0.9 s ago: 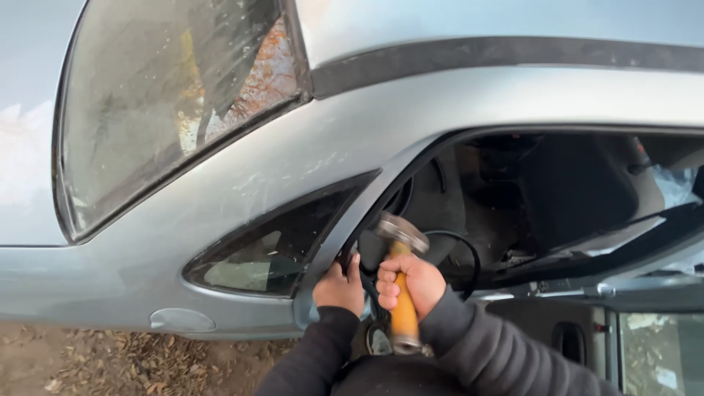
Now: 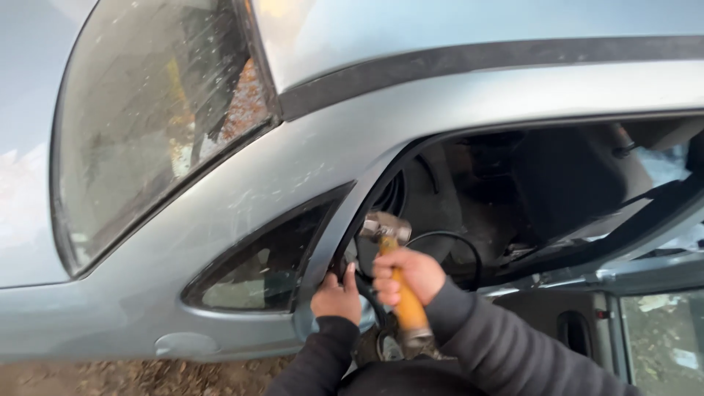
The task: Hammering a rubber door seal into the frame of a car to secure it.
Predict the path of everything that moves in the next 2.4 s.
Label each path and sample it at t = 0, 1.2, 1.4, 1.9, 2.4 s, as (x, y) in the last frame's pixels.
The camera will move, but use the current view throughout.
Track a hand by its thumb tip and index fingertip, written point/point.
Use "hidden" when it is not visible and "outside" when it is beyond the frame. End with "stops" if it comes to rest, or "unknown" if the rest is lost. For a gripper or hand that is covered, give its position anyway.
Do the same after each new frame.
hammer with yellow-orange handle: (399, 278) (402, 278) (414, 262) (435, 239) (450, 239)
right hand: (380, 260)/(387, 268) (392, 263)/(392, 257) (395, 247)/(397, 243) (420, 221)/(432, 233) (436, 216)/(442, 220)

